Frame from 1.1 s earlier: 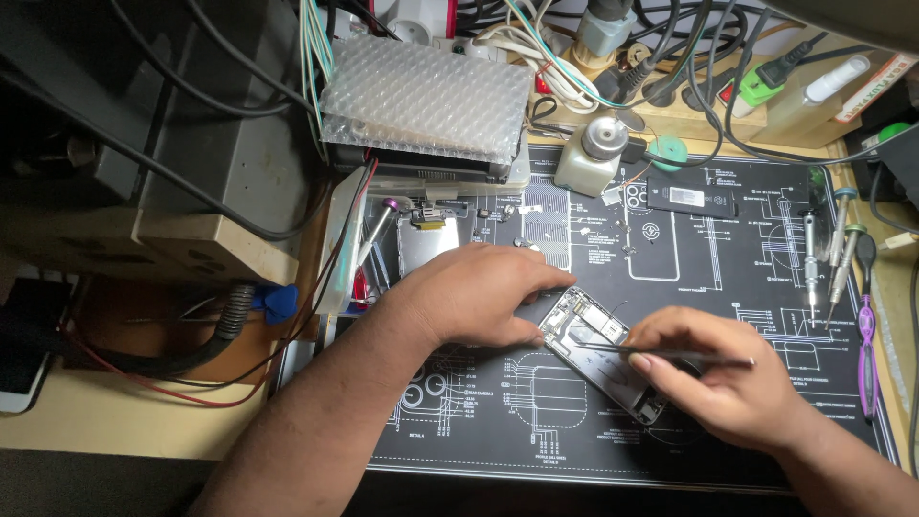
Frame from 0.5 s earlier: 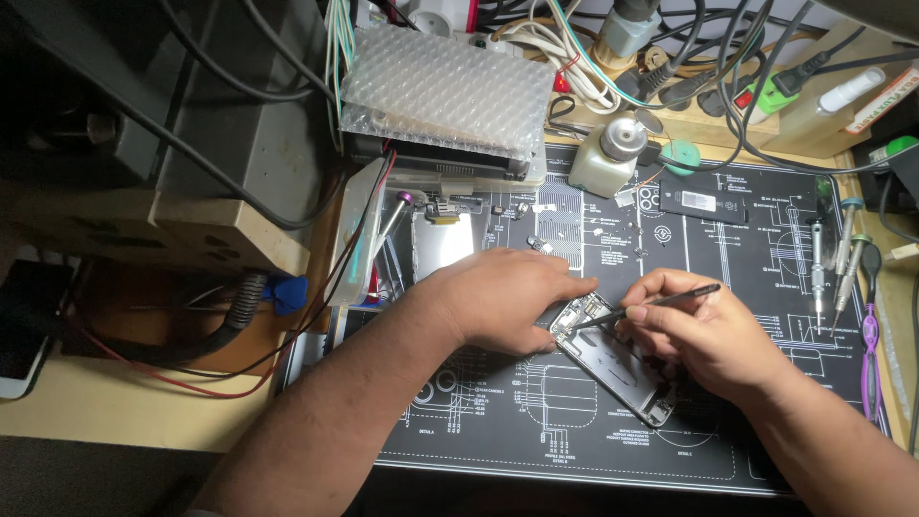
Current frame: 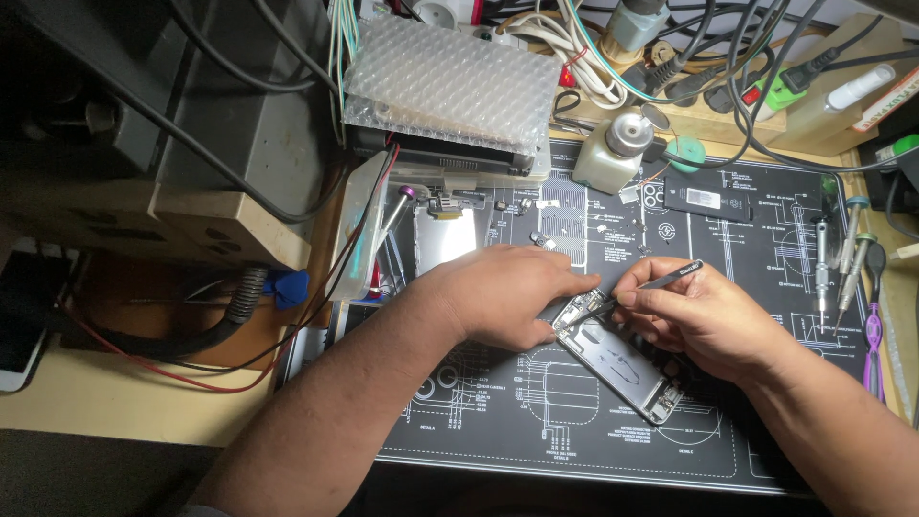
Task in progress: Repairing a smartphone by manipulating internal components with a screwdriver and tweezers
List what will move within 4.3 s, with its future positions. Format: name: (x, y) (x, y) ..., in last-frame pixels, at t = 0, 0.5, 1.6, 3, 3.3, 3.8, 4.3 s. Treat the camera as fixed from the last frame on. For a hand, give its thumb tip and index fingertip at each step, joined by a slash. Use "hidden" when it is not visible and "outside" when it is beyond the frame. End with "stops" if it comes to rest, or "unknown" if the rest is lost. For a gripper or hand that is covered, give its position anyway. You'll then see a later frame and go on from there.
opened smartphone chassis: (619, 358) (622, 360) (618, 358) (659, 341) stops
black tweezers: (642, 290) (625, 274) (624, 274) (650, 429) (635, 427) (625, 427) (641, 426)
left hand: (549, 331)/(601, 286) (554, 339)/(593, 296) (558, 345)/(593, 280) (600, 347)/(592, 303) stops
right hand: (621, 297)/(625, 303) (612, 289)/(605, 288) (607, 287)/(607, 280) (637, 434)/(641, 419) (625, 442)/(626, 421) (614, 438)/(615, 414) (630, 438)/(634, 411)

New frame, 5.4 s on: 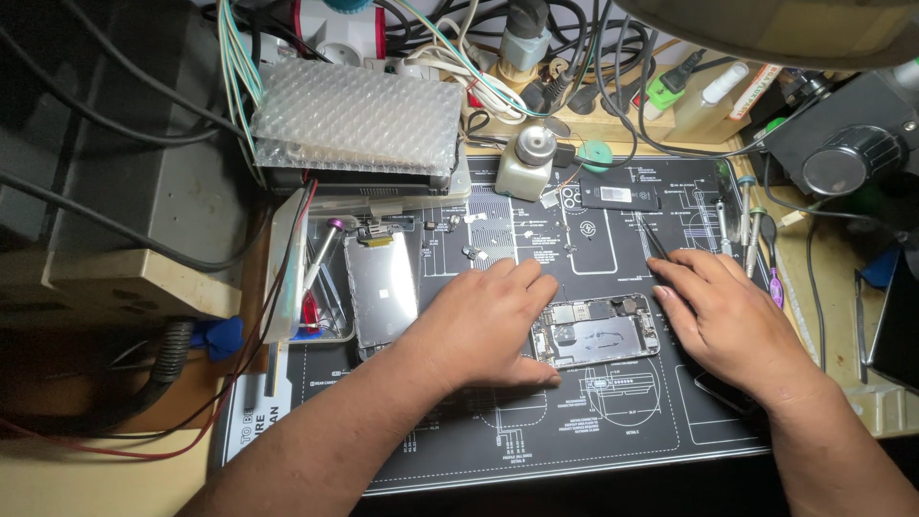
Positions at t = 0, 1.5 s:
black tweezers: (669, 263) (668, 302)
left hand: (554, 384)/(542, 300) (561, 387)/(575, 325)
right hand: (661, 293)/(652, 264) (642, 307)/(628, 305)

